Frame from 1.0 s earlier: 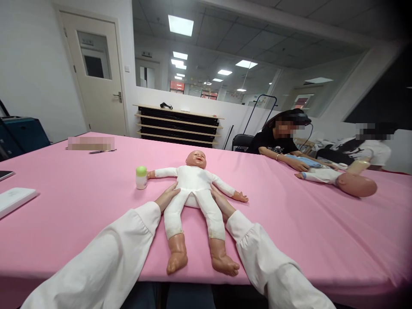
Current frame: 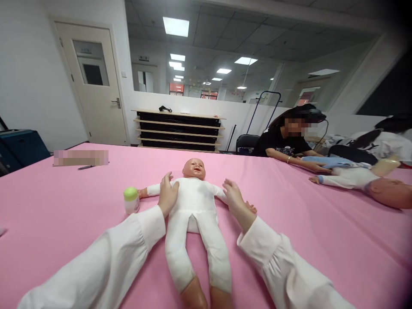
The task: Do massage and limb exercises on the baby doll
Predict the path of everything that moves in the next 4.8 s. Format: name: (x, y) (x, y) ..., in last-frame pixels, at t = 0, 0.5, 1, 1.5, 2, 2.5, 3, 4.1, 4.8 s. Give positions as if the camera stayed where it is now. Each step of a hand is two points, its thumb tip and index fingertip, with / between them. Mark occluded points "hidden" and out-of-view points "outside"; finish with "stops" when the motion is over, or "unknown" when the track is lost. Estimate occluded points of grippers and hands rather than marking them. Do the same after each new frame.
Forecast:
left hand: (176, 182)/(172, 172) (193, 163)/(191, 157) (189, 162)/(192, 157) (190, 161)/(192, 157) (192, 161)/(192, 157) (193, 162)/(192, 157) (192, 162)/(192, 157) (195, 173)/(187, 160) (191, 171)/(188, 162)
right hand: (220, 178)/(221, 173) (197, 163)/(195, 157) (200, 163)/(196, 158) (199, 163)/(196, 158) (196, 163)/(196, 158) (197, 162)/(196, 159) (197, 163)/(196, 159) (195, 172)/(201, 163) (198, 171)/(200, 164)

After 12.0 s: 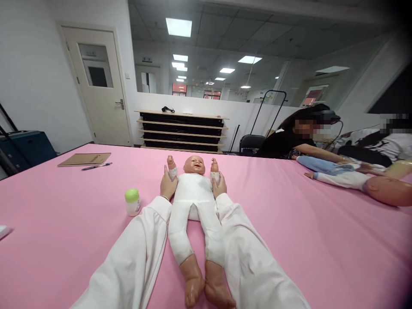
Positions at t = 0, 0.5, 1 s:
left hand: (176, 176)/(164, 165) (174, 190)/(176, 184) (174, 189)/(172, 176)

